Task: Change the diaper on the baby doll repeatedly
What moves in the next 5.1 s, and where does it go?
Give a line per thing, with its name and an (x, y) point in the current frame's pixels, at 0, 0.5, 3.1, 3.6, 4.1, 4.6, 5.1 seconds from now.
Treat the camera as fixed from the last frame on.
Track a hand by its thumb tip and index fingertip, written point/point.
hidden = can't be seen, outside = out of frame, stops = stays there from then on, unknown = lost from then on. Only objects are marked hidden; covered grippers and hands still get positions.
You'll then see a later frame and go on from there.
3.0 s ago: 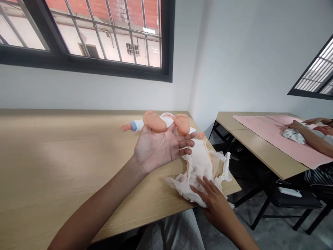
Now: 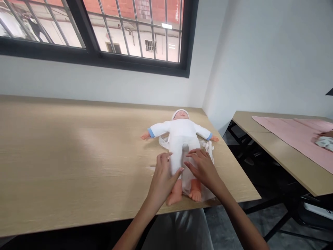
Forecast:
white diaper with orange trim: (186, 161) (186, 161) (184, 141) stops
left hand: (182, 167)/(174, 155) (171, 167)/(175, 153) (174, 133)/(173, 132) (167, 134)/(166, 135) (199, 144)/(201, 137) (198, 143)/(198, 139) (203, 147)/(198, 138)
right hand: (186, 162)/(186, 157) (200, 171)/(190, 169) (196, 132)/(196, 131) (196, 133)/(196, 132) (201, 130)/(200, 133) (200, 150)/(203, 151) (203, 135)/(204, 138)

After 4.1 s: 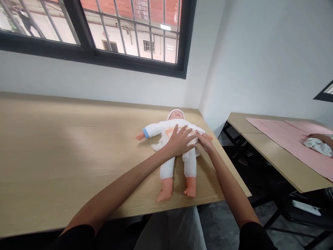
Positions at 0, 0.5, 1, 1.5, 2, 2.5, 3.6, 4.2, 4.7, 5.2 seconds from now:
left hand: (194, 144)/(195, 138) (193, 144)/(193, 140) (197, 147)/(193, 139) (192, 137)/(192, 137) (192, 134)/(191, 136) (196, 134)/(195, 137) (195, 143)/(194, 142) (195, 146)/(196, 139) stops
right hand: (196, 131)/(195, 134) (195, 151)/(198, 152) (197, 136)/(199, 139) (200, 134)/(200, 132) (201, 136)/(200, 130) (201, 135)/(200, 129) (200, 133)/(203, 130) (199, 132)/(204, 131) (197, 131)/(202, 130) (198, 131)/(202, 129)

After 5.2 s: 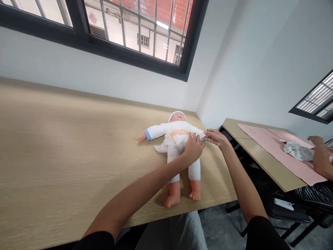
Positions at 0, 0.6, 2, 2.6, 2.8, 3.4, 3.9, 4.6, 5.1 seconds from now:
white diaper with orange trim: (180, 141) (181, 141) (186, 146) (183, 144) (184, 143) (184, 143) (185, 143) (184, 145) (184, 146)
left hand: (202, 148)/(201, 145) (204, 149)/(203, 148) (193, 138)/(188, 131) (166, 147)/(164, 145) (165, 141)/(163, 142) (164, 137)/(165, 135) (155, 139)/(162, 133) (173, 131)/(176, 124) (181, 132)/(181, 127)
right hand: (203, 134)/(206, 132) (194, 132)/(196, 129) (200, 135)/(200, 136) (200, 135)/(200, 136) (201, 131)/(201, 132) (170, 136)/(170, 135) (168, 134)/(166, 131) (178, 138)/(176, 132) (177, 140)/(177, 136)

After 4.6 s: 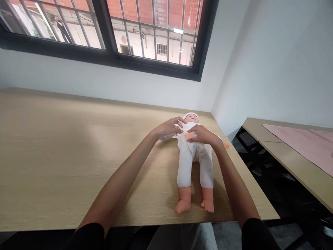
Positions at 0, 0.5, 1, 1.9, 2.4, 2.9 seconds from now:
left hand: (183, 133)/(186, 126) (192, 134)/(191, 128) (192, 133)/(192, 129) (192, 136)/(192, 138) (192, 139)/(191, 135) (192, 140)/(189, 137)
right hand: (188, 140)/(187, 133) (188, 142)/(188, 138) (190, 139)/(189, 134) (209, 132)/(206, 131) (203, 141)/(201, 137) (200, 140)/(202, 140)

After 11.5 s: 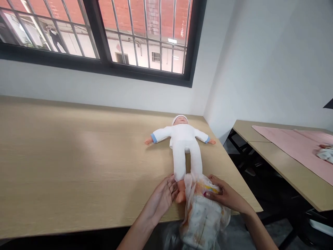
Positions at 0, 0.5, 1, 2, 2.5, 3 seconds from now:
baby doll in white clothes: (184, 138) (182, 139) (186, 133) (180, 127) (181, 135) (183, 139)
white diaper with orange trim: (204, 212) (216, 212) (200, 191) (181, 165) (178, 165) (183, 160)
left hand: (174, 177)/(176, 175) (170, 166)/(188, 169) (183, 127)/(205, 135) (174, 102)/(195, 110) (181, 131)/(202, 143) (174, 173)/(193, 171)
right hand: (205, 196)/(201, 190) (227, 200)/(217, 190) unknown

